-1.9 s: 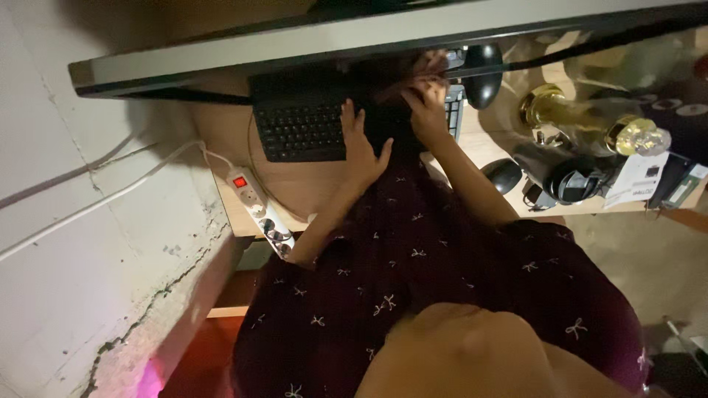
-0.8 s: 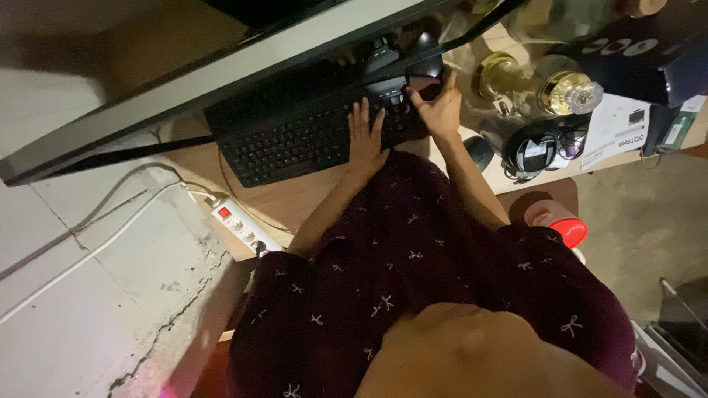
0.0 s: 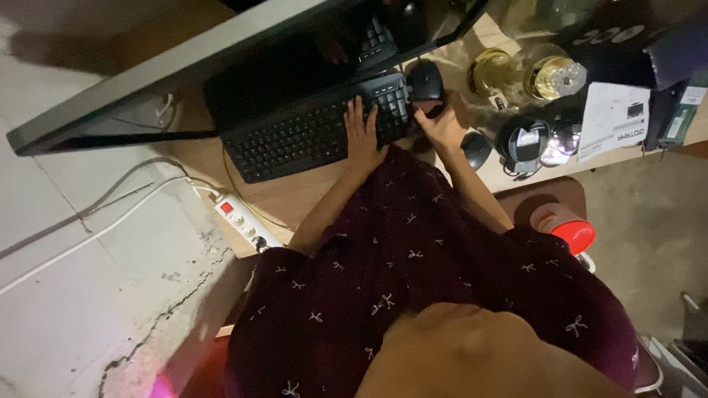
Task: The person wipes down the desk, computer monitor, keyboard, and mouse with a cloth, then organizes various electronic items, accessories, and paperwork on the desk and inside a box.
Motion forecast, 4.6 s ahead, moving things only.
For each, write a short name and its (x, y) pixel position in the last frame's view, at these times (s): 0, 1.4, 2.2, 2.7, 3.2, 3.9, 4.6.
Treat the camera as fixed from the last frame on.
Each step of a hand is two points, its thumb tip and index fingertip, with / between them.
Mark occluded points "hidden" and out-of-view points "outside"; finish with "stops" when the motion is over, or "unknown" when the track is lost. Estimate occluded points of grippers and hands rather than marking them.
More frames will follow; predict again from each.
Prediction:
brown cleaning cloth: (429, 108) (398, 101) (416, 114) (415, 87) (408, 104) (424, 173) (469, 172)
left hand: (388, 142)/(374, 104) (396, 137)/(373, 99) (389, 141)/(372, 97) (388, 137)/(372, 101) (397, 166)/(378, 133) (400, 192)/(382, 166) (431, 204)/(426, 178)
right hand: (417, 111)/(442, 95) (425, 107)/(414, 80) (408, 122)/(426, 95) (413, 109)/(423, 68) (397, 140)/(416, 108) (437, 196)/(428, 182) (472, 194)/(471, 180)

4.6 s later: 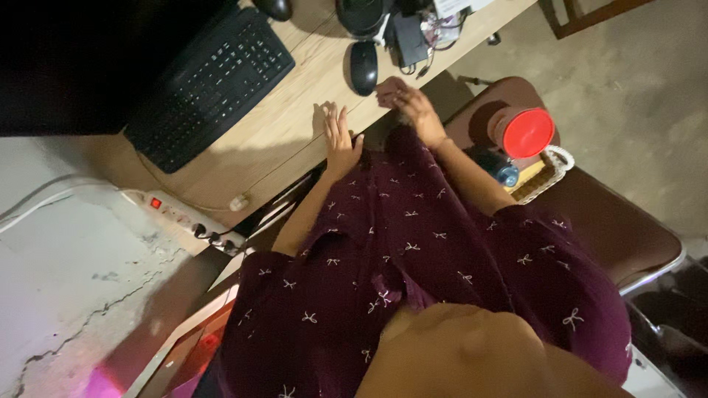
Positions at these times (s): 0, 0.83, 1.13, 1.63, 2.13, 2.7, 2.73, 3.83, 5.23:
brown cleaning cloth: (391, 92) (481, 92) (487, 65) (490, 44) (490, 75) (495, 84) (494, 85) (540, 54) hidden
left hand: (361, 133)/(343, 106) (440, 102)/(462, 76) (457, 79)/(477, 55) (440, 58)/(440, 28) (456, 69)/(471, 38) (435, 74)/(448, 59) (435, 74)/(448, 59) (446, 68)/(461, 43) (459, 57)/(474, 17)
right hand: (403, 115)/(394, 99) (501, 85)/(494, 82) (510, 50)/(513, 47) (510, 18)/(492, 29) (503, 55)/(490, 56) (512, 62)/(498, 62) (511, 62)/(497, 62) (532, 42)/(561, 41) (458, 77)/(461, 79)

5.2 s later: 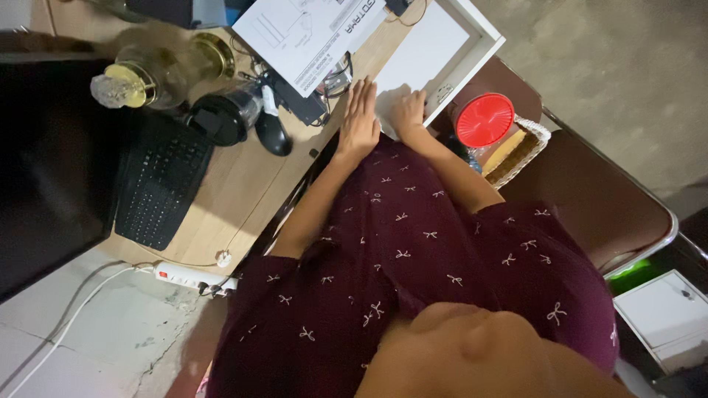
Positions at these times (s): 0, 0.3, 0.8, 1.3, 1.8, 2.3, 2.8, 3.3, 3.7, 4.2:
brown cleaning cloth: hidden (425, 71) (387, 98) (422, 60) (435, 99) (411, 145) (440, 96) (410, 92) (418, 106) (408, 79)
left hand: (373, 117)/(370, 80) (373, 149)/(369, 117) (372, 142)/(363, 111) (367, 141)/(358, 107) (361, 136)/(354, 104) stops
right hand: (396, 111)/(402, 109) (437, 78)/(432, 68) (391, 104)/(388, 86) (391, 69)/(389, 46) (403, 119)/(402, 115) (416, 143)/(422, 147) (410, 101)/(412, 97) (431, 94)/(416, 92) (407, 111)/(411, 110) (423, 85)/(410, 79)

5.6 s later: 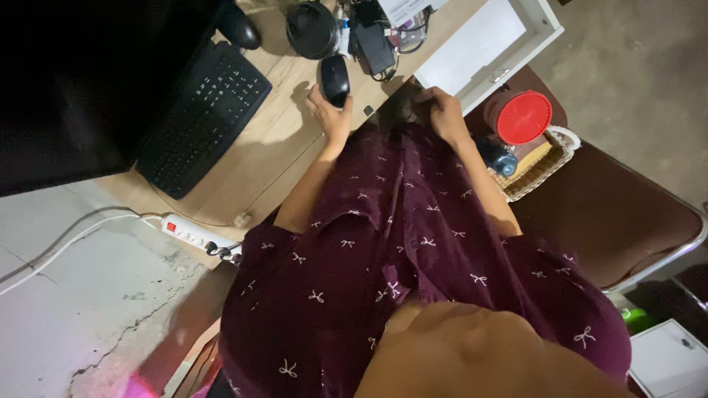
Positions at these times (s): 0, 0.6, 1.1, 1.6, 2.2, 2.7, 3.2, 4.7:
brown cleaning cloth: (423, 108) (432, 96) (373, 75) (365, 157) (372, 163) (422, 142) (447, 96) (423, 98)
black wireless mouse: (334, 81) (345, 89) (361, 118) (350, 120) (351, 118) (415, 107) (431, 78) (363, 114)
white printed paper manual: (407, 9) (407, 9) (407, 9) (407, 9) (407, 9) (407, 9) (407, 9) (430, 23)
left hand: (349, 97)/(315, 82) (362, 100)/(337, 87) (389, 133)/(367, 80) (340, 98)/(357, 80) (337, 93)/(359, 86) (405, 99)/(417, 96) (395, 77)/(396, 71) (365, 111)/(349, 97)
right hand: (439, 108)/(425, 96) (448, 113)/(439, 99) (407, 118)/(382, 82) (408, 156)/(375, 149) (397, 167)/(378, 159) (411, 118)/(427, 95) (430, 91)/(438, 72) (424, 60)/(410, 69)

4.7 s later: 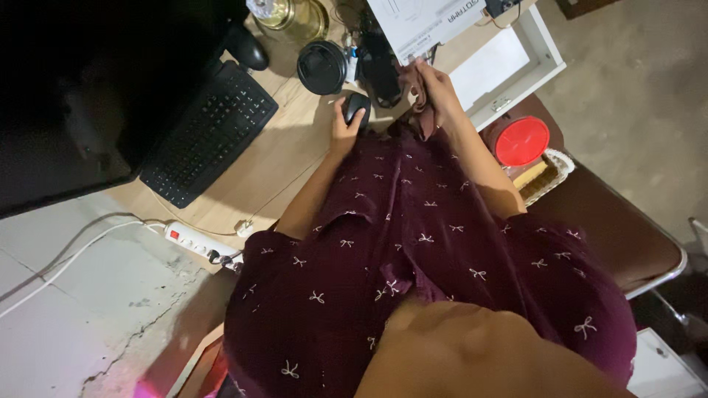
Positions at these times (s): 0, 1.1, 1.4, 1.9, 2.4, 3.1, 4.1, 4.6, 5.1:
brown cleaning cloth: (418, 99) (427, 161) (473, 119) (468, 121) (465, 123) (479, 103) (435, 97) (442, 109) (431, 94)
black wireless mouse: (356, 112) (345, 106) (345, 106) (345, 106) (345, 106) (345, 106) (345, 106) (345, 106) (355, 93)
white printed paper manual: (423, 22) (397, 88) (396, 99) (411, 142) (413, 104) (472, 62) (469, 53) (471, 57) (488, 63)
left hand: (361, 111)/(346, 98) (365, 99)/(378, 84) (375, 106)/(389, 90) (383, 118)/(417, 113) (362, 105)/(375, 91) (403, 89)/(397, 68) (417, 102)/(416, 76) (404, 104)/(403, 81) (364, 106)/(336, 81)
right hand: (419, 61)/(406, 70) (426, 136)/(423, 131) (501, 92)/(490, 88) (444, 83)/(425, 72) (459, 99)/(457, 85) (481, 74)/(488, 74) (438, 95)/(426, 81) (443, 109)/(445, 106) (433, 96)/(436, 77)

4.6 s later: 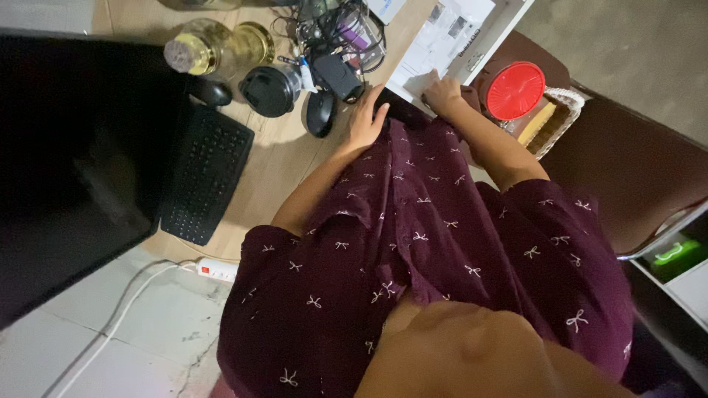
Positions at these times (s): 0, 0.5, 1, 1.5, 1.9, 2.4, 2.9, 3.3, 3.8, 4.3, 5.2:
brown cleaning cloth: (429, 99) (410, 92) (391, 121) (455, 122) (457, 105) (441, 94) (441, 75) (406, 88) (400, 99) (395, 111) (403, 111)
black wireless mouse: (320, 113) (329, 109) (329, 128) (419, 99) (431, 96) (424, 97) (426, 119) stops
white printed paper manual: (445, 46) (449, 70) stops
black power adapter with cable: (337, 76) (337, 76) (337, 76) (337, 76) (337, 76) (337, 76) (337, 76) (337, 76) (337, 76) (342, 106) (344, 130)
left hand: (386, 105)/(381, 83) (348, 113)/(315, 94) (358, 123)/(326, 108) (391, 93)/(386, 74) (384, 102)/(378, 89) (360, 102)/(353, 95) (356, 102)/(338, 96) (356, 102)/(341, 95) (367, 105)/(357, 98) (369, 98)/(356, 91) (358, 120)/(364, 120)
right hand: (430, 99)/(432, 96) (411, 94)/(411, 75) (386, 118)/(388, 101) (432, 95)/(439, 73) (432, 97)/(436, 77) (428, 97)/(429, 79) (431, 78)/(437, 70) (399, 84)/(402, 74) (402, 88)/(398, 80) (385, 103)/(381, 90) (398, 90)/(402, 79)

